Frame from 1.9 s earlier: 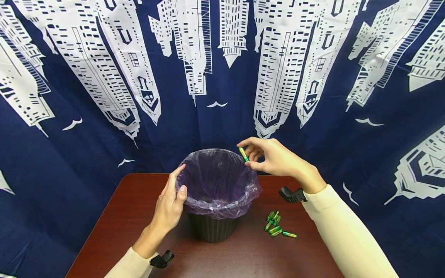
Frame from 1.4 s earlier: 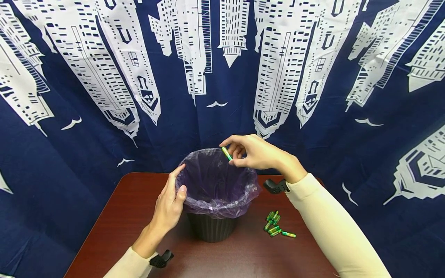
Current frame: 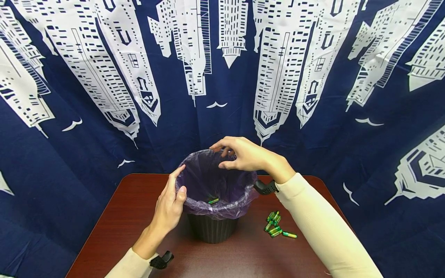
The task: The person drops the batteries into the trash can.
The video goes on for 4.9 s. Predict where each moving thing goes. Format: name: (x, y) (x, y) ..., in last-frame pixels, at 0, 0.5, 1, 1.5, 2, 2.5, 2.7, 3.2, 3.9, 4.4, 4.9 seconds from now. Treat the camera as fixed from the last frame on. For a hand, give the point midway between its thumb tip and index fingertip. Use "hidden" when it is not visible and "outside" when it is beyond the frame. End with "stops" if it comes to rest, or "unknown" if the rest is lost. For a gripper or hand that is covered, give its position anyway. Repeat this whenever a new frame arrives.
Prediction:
right hand: (220, 158) (226, 161) (235, 164) (245, 169) (258, 175) (270, 185) (274, 190) (281, 203) (289, 222) (291, 232) (289, 234)

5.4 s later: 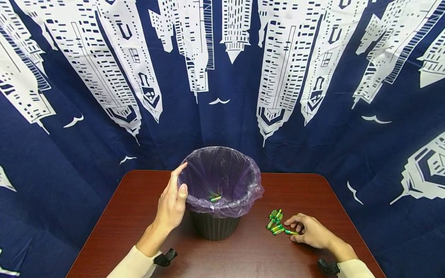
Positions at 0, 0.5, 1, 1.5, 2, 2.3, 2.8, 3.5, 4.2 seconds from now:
green and gold battery: (291, 232) (292, 233) (295, 231) (297, 221) (292, 207) (287, 200) (277, 187) (257, 165) (228, 154)
right hand: (292, 233) (296, 235) (298, 232) (300, 223) (295, 209) (290, 201) (281, 188) (263, 165) (233, 153)

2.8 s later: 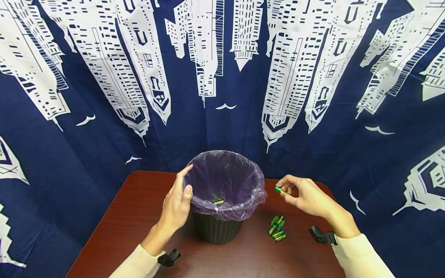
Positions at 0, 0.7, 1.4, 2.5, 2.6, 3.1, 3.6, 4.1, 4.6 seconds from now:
green and gold battery: (281, 191) (263, 168) (235, 157) hidden hidden hidden hidden hidden hidden
right hand: (285, 193) (267, 169) (239, 157) (239, 160) (241, 162) (252, 171) (267, 180) (276, 192) (280, 214)

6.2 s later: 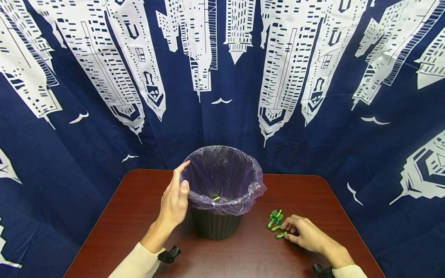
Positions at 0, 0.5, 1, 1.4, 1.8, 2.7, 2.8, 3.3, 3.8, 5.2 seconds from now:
green and gold battery: (281, 235) (284, 238) (286, 237) (287, 236) (288, 235) (292, 236) (292, 236) (293, 236) (296, 234) (274, 165)
green and gold battery: (280, 219) (282, 220) (286, 223) hidden hidden (291, 227) stops
right hand: (288, 235) (288, 240) (291, 239) (292, 238) (292, 238) (297, 239) (297, 239) (298, 239) (301, 237) (278, 165)

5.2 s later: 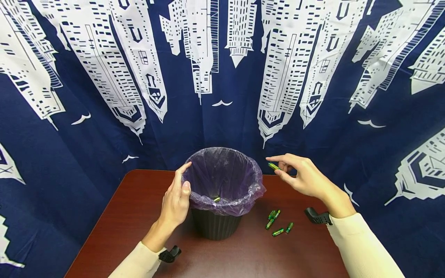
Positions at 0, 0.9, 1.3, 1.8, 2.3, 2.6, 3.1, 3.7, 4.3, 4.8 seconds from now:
green and gold battery: (274, 167) (244, 153) (230, 151) (221, 175) hidden hidden hidden hidden hidden hidden
right hand: (278, 166) (246, 154) (233, 152) (225, 152) (232, 154) (238, 156) (249, 159) (271, 166) (283, 183) (289, 198)

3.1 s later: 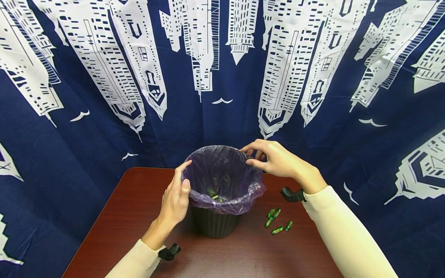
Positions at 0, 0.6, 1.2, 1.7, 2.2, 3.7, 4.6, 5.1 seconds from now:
right hand: (250, 158) (272, 165) (284, 181) (289, 197) (292, 208) (294, 233) stops

